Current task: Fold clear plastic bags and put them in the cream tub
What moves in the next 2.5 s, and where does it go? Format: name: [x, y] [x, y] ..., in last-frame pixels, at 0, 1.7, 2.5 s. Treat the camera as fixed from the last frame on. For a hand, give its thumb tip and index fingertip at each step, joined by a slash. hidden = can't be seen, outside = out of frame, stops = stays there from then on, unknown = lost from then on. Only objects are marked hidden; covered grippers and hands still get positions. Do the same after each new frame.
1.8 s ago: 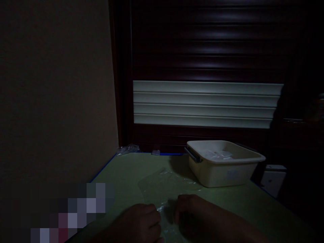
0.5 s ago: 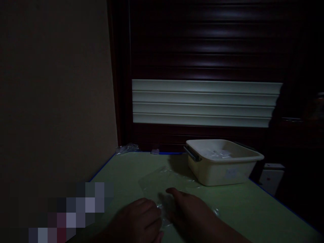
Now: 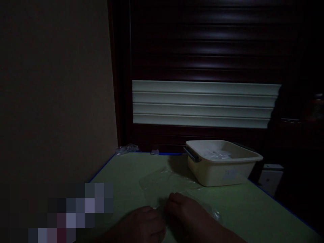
clear plastic bag: [168, 199] [171, 204] [164, 204]
right hand: [171, 214]/[167, 219] outside [176, 212]/[176, 215]

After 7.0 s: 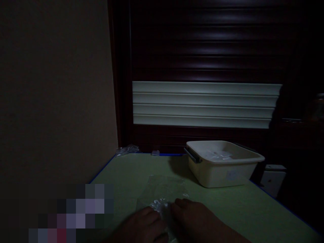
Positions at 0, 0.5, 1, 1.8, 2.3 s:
left hand: [168, 236]/[162, 241] [166, 237]/[158, 226] [169, 236]/[166, 234] [166, 242]/[165, 239] outside/[165, 235]
right hand: [180, 223]/[171, 220] [204, 204]/[197, 205] [207, 225]/[192, 223] [202, 235]/[194, 237] [195, 218]/[189, 221]

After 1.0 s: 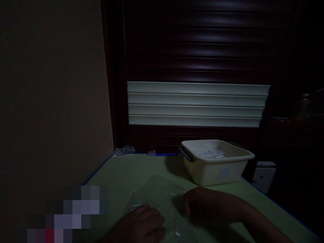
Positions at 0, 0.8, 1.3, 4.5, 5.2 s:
left hand: [164, 236]/[162, 234] [161, 242]/[160, 239] outside/[161, 235] [163, 237]/[163, 233] [148, 216]/[149, 220]
right hand: [201, 222]/[186, 222] [196, 233]/[188, 235] [190, 217]/[184, 220] [176, 221]/[170, 221] [184, 206]/[176, 207]

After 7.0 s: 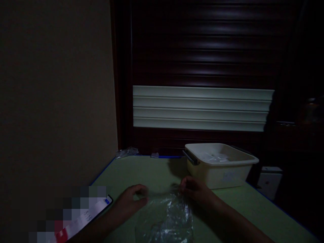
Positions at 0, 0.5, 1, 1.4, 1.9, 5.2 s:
clear plastic bag: [165, 217] [162, 219] [163, 223] [163, 224] [165, 222] [179, 222]
left hand: [145, 199]/[147, 193] [139, 201]/[144, 199] [132, 205]/[142, 212] [134, 212]/[146, 219] [142, 201]/[152, 201] outside/[171, 242]
right hand: [178, 189]/[183, 189] [186, 201]/[184, 197] [185, 196]/[183, 204] [176, 206]/[174, 216] [186, 197]/[183, 200] [183, 240]/[170, 214]

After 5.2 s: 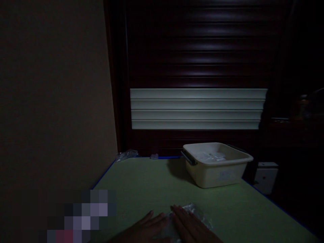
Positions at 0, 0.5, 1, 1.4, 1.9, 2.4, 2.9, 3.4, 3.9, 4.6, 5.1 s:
clear plastic bag: [180, 221] [177, 218] [168, 215] [167, 210] [168, 211] [167, 204] [168, 211] [168, 213] [170, 212] [170, 211] [169, 209]
left hand: outside/[173, 241] outside/[169, 238] [166, 234]/[164, 230] [163, 230]/[165, 221] [156, 235]/[170, 231] [157, 222]/[164, 226] [159, 221]/[163, 219] [157, 223]/[167, 214] [162, 222]/[166, 228] [154, 230]/[168, 220] [159, 226]/[168, 226]

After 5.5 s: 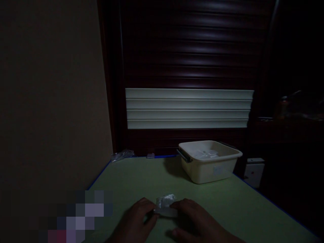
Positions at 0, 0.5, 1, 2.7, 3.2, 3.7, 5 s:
clear plastic bag: [166, 206] [166, 220] [161, 227] [162, 210] [212, 145] hidden hidden
left hand: [153, 215]/[159, 218] [155, 215]/[160, 205] [150, 217]/[155, 206] [157, 203]/[156, 211] [176, 164]/[180, 161] [186, 170]/[191, 160] [145, 195]/[144, 186]
right hand: [175, 231]/[169, 213] [175, 218]/[170, 208] [168, 228]/[173, 239] [166, 202]/[169, 205] [218, 140]/[219, 147] unknown

